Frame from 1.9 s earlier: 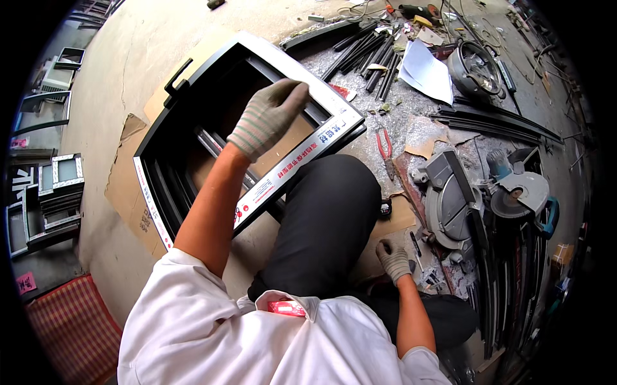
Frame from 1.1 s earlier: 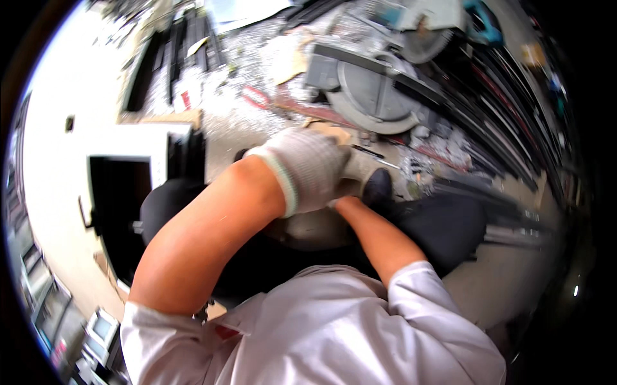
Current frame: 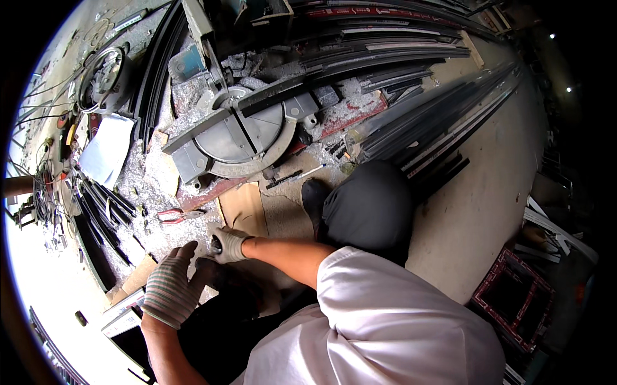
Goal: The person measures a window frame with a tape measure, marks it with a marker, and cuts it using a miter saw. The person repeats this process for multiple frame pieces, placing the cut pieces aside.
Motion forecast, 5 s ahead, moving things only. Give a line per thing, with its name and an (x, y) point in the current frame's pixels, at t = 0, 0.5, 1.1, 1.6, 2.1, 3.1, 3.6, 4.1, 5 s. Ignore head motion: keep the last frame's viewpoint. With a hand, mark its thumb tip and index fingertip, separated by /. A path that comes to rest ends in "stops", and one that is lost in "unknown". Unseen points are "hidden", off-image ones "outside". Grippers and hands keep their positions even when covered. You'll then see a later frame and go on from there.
tape measure with black case and green blade: (216, 245) (163, 243) (171, 259) (176, 240) (226, 194) (205, 267) (223, 281) (205, 287) (190, 295)
left hand: (205, 269)/(194, 244) (144, 232)/(145, 236) (156, 256)/(155, 255) (87, 272)/(96, 270) (84, 321)/(83, 313) (122, 320)/(126, 311) stops
right hand: (217, 255)/(217, 238) (157, 255)/(165, 247) (172, 285)/(176, 252) (182, 256)/(190, 232) (224, 208)/(215, 195) (205, 252)/(203, 241) (230, 253)/(225, 245) (213, 263)/(207, 256) (197, 275)/(188, 266)

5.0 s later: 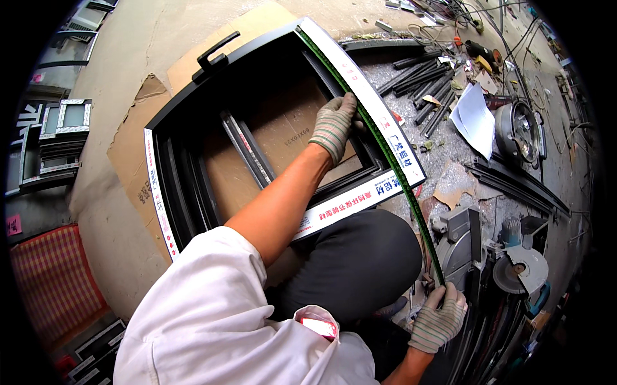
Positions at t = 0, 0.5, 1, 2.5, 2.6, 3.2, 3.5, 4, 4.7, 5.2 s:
tape measure with black case and green blade: (443, 292) (444, 287) (443, 283) (441, 276) stops

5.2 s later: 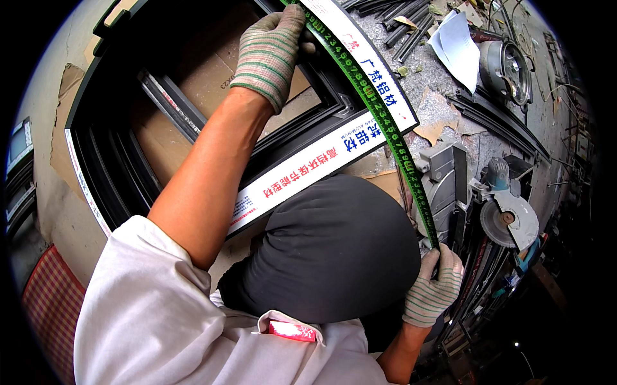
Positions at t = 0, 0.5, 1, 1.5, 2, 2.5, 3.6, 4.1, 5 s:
tape measure with black case and green blade: (437, 257) (436, 257) (439, 260) (440, 267) (438, 277) (436, 260) (421, 215) stops
right hand: (437, 253)/(442, 244) (436, 254)/(442, 243) (437, 252)/(441, 245) (435, 253)/(442, 243) (431, 260)/(448, 243) (432, 247)/(444, 228) (415, 203)/(427, 181) stops

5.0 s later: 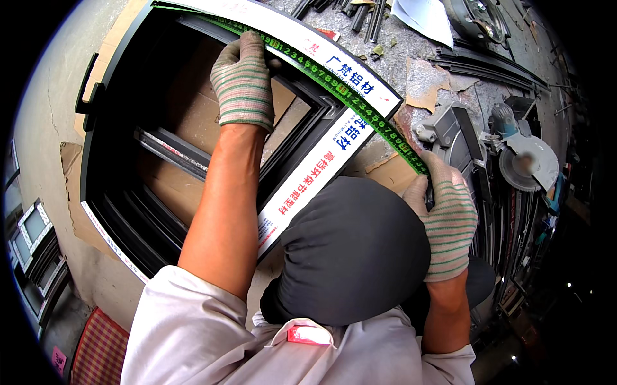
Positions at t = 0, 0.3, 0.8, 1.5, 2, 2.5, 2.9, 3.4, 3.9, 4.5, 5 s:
tape measure with black case and green blade: (429, 187) (426, 181) (414, 169) (416, 158) (450, 219) (404, 218) (402, 212) (412, 220) stops
long black frame strip: (484, 217) (484, 217) (484, 217) (484, 217) (484, 217) (484, 217) (484, 217) (484, 217) (477, 210) (469, 194) (469, 165)
left hand: (255, 32)/(262, 40) (253, 31)/(265, 41) (243, 31)/(253, 37) (226, 10)/(227, 16) (452, 89)/(434, 92) (410, 123)/(395, 123) (379, 138)/(368, 137) (382, 128)/(372, 131) (389, 126)/(382, 129) (429, 140)/(435, 123) (412, 66)/(404, 70)
right hand: (425, 178)/(432, 153) (422, 173)/(429, 149) (408, 167)/(419, 153) (406, 149)/(404, 139) (447, 207)/(443, 200) (404, 213)/(402, 211) (400, 209)/(400, 206) (451, 197)/(448, 199) (471, 176)/(465, 178) (440, 143)/(433, 149) (417, 209)/(423, 206)

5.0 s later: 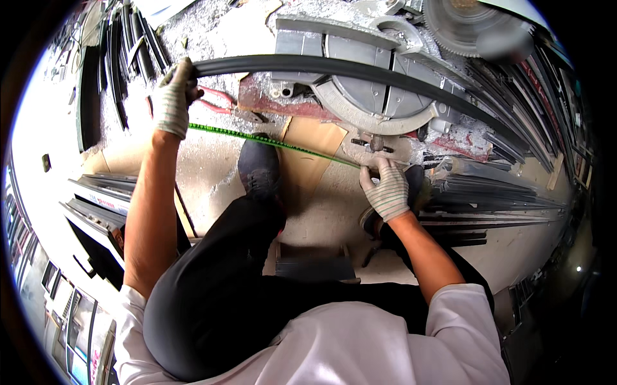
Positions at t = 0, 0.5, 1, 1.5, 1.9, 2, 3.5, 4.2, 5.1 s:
tape measure with black case and green blade: (373, 175) (366, 177) (403, 170) (434, 90) (431, 81) (430, 79) (407, 89) (406, 89) (403, 86)
long black frame strip: (371, 74) (366, 66) (321, 55) (311, 63) (316, 58) (315, 58) (376, 71) (404, 79) (382, 73)
left hand: (186, 62)/(192, 70) (174, 73)/(172, 75) (262, 75)/(258, 50) (279, 72)/(274, 47) (269, 63)/(268, 50) (269, 63)/(269, 51) (245, 62)/(251, 48) (242, 63)/(248, 48) (241, 63)/(249, 42)
right hand: (362, 169)/(372, 159) (359, 186)/(370, 161) (394, 168)/(394, 156) (427, 88)/(428, 86) (423, 80)/(425, 77) (422, 79)/(424, 75) (400, 86)/(406, 82) (396, 86)/(402, 80) (396, 86)/(401, 80)

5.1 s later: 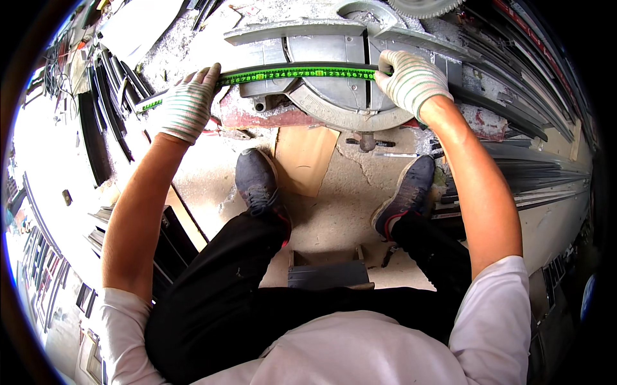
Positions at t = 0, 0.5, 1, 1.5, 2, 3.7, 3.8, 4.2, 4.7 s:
tape measure with black case and green blade: (389, 73) (388, 73) (387, 73) (389, 74) (389, 73) (393, 74) (399, 75) (413, 80) (407, 81)
left hand: (215, 86)/(217, 64) (215, 87)/(217, 64) (272, 95)/(277, 58) (339, 111)/(344, 68) (341, 112)/(343, 67) (349, 114)/(344, 66) (349, 113)/(344, 67) (351, 112)/(345, 65) (345, 110)/(342, 65)
right hand: (379, 74)/(386, 66) (380, 75)/(385, 64) (379, 75)/(385, 64) (378, 72)/(387, 68) (378, 74)/(389, 70) (381, 75)/(391, 66) (380, 77)/(393, 63) (432, 89)/(436, 87) (391, 150)/(389, 161)

